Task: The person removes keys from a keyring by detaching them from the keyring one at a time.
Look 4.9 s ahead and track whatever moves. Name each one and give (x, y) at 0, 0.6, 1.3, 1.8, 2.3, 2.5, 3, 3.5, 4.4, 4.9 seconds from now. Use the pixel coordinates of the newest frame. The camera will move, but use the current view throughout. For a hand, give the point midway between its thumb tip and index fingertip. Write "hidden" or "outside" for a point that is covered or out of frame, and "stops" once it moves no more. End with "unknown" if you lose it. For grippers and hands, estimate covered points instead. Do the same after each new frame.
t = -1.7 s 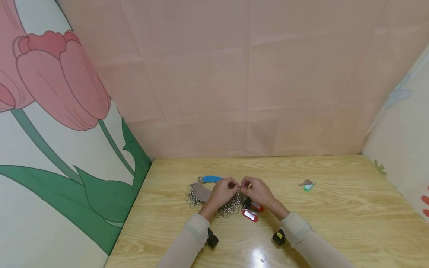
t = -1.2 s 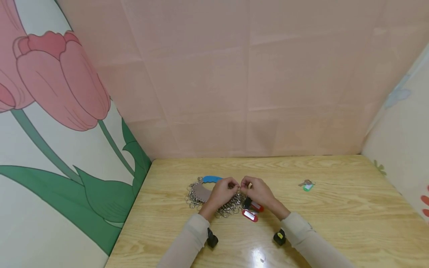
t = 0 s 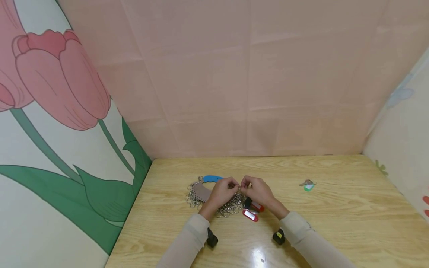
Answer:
right hand: (250, 189) (250, 189) (250, 189) (249, 189) (250, 189) (251, 189) (251, 188) (252, 187) (254, 182) (257, 179)

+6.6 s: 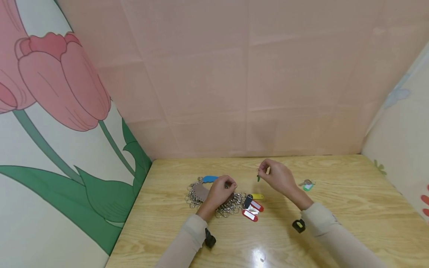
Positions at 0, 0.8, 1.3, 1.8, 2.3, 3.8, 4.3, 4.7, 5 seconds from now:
key with dark green tag: (259, 179) (264, 177) (267, 178) (272, 177) (275, 178) (285, 182) (287, 182) (289, 180) (292, 179)
right hand: (268, 172) (275, 171) (278, 170) (282, 170) (287, 170) (296, 175) (299, 176) (302, 177) (303, 177)

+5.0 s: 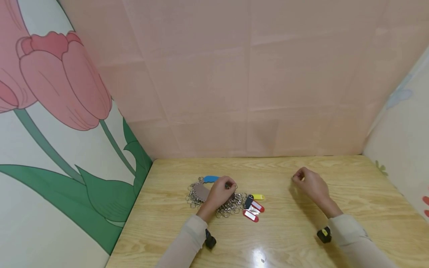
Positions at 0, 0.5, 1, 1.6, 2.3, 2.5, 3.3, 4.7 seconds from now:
left hand: (244, 186) (244, 186) (244, 186) (245, 186) (244, 187) (244, 187) (245, 188) (254, 194)
right hand: (304, 178) (308, 182) (312, 185) (311, 184) (300, 182) (292, 182) (274, 187) (259, 193)

